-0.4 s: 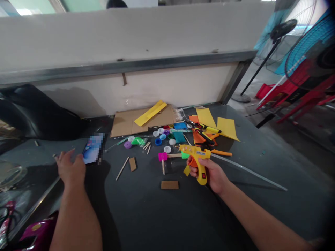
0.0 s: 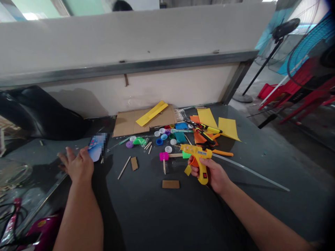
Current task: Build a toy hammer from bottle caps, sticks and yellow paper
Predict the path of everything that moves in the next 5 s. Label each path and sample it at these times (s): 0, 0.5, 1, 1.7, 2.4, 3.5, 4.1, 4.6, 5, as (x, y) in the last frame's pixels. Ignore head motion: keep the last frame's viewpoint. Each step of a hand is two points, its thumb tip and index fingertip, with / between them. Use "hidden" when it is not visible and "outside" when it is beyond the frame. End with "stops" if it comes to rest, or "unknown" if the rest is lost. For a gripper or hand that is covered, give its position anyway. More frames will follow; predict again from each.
yellow hot glue gun with glue stick: (199, 155) (199, 155) (198, 156) (203, 152) (203, 155) (194, 163) stops
left hand: (85, 149)/(88, 147) (84, 148)/(79, 146) (101, 142)/(94, 133) (154, 120)/(155, 114) (167, 154)/(165, 147) (170, 158)/(166, 156) stops
right hand: (199, 160)/(192, 161) (199, 159)/(192, 160) (198, 159)/(192, 160) (201, 155)/(197, 154) (195, 159)/(193, 163) (188, 167)/(188, 171) (189, 167)/(187, 168) (188, 167)/(189, 167) (190, 166)/(190, 167)

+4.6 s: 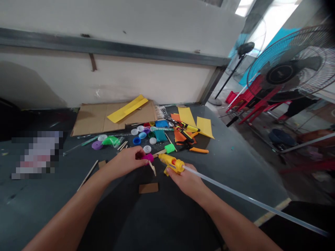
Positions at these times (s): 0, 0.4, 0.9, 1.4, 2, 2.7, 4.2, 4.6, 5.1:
yellow hot glue gun with glue stick: (173, 165) (175, 163) (172, 165) (177, 162) (175, 164) (170, 167) (173, 164) (182, 158) (169, 149)
toy hammer of pink and green caps and sticks: (159, 153) (159, 154) (159, 153) (158, 153) (159, 153) (159, 154) (155, 152) (143, 159) (143, 159)
left hand: (149, 160)/(144, 159) (149, 160)/(144, 159) (149, 161)/(144, 159) (149, 161)/(144, 159) (149, 160)/(144, 159) (148, 161)/(144, 159) (146, 156)/(142, 155) (178, 180)/(178, 162) (172, 166)/(166, 152)
right hand: (168, 169)/(168, 168) (170, 167)/(170, 168) (166, 170)/(166, 168) (170, 167)/(170, 168) (170, 168)/(171, 170) (166, 172)/(168, 173) (168, 169)/(169, 168) (176, 162)/(170, 161) (165, 197)/(171, 163)

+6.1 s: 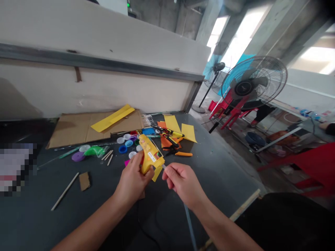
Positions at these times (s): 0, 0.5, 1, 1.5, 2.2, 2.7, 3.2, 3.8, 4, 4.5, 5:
yellow hot glue gun with glue stick: (151, 155) (151, 156) (159, 160) (168, 165) (163, 160) (159, 163) (159, 163) (160, 163) (159, 163) (159, 164) (164, 162)
toy hammer of pink and green caps and sticks: (127, 162) (127, 162) (127, 162) (127, 162) (137, 162) (137, 161) (139, 160) stops
right hand: (166, 168)/(165, 181) (164, 167)/(164, 179) (170, 168)/(170, 168) (166, 180)/(163, 184) (160, 169)/(161, 166) (157, 175)/(155, 177) (155, 171)/(155, 174) (157, 169)/(157, 174) (155, 170)/(155, 174) (155, 170)/(155, 172) (160, 167)/(160, 171)

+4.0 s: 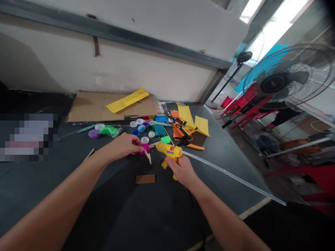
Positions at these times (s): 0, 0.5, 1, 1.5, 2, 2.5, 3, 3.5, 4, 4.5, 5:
yellow hot glue gun with glue stick: (171, 151) (171, 152) (176, 151) (176, 151) (171, 153) (171, 154) (178, 150) (180, 148) (189, 145) (229, 126) (217, 134)
right hand: (167, 157)/(166, 161) (167, 157)/(165, 159) (172, 155)/(171, 159) (170, 157)/(170, 162) (167, 159)/(166, 159) (167, 159)/(165, 159) (172, 155)/(171, 161) (176, 151)/(170, 153) (192, 155)/(187, 149) (230, 133)/(226, 127) (216, 133)/(217, 137)

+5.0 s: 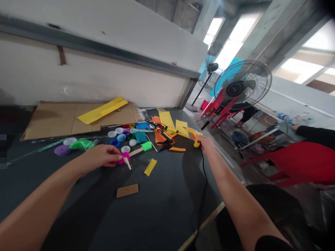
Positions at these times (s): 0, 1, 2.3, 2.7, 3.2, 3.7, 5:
toy hammer of pink and green caps and sticks: (136, 151) (134, 153) (132, 154) (131, 155) (132, 154) (127, 156) (133, 153)
small yellow paper strip: (150, 167) (148, 169) (132, 154) (131, 154) (131, 153) hidden (133, 151)
right hand: (194, 135)/(196, 138) (153, 166)/(155, 164) (135, 151)/(137, 153) (134, 150)/(137, 153) (132, 151)/(134, 145) (131, 157)/(129, 156) (142, 158)/(139, 149)

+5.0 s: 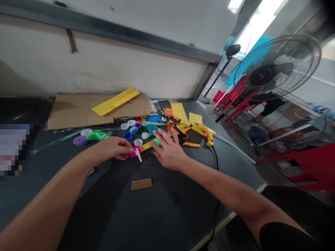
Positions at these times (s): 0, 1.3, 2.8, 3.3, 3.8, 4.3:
left hand: (137, 150)/(133, 151) (136, 150)/(133, 151) (137, 150)/(134, 151) (136, 150)/(134, 151) (135, 152)/(134, 152) (134, 157)/(137, 146)
right hand: (155, 153)/(151, 143) (152, 157)/(148, 145) (151, 160)/(149, 145) (152, 160)/(148, 148) (160, 151)/(156, 141) (160, 149)/(157, 139)

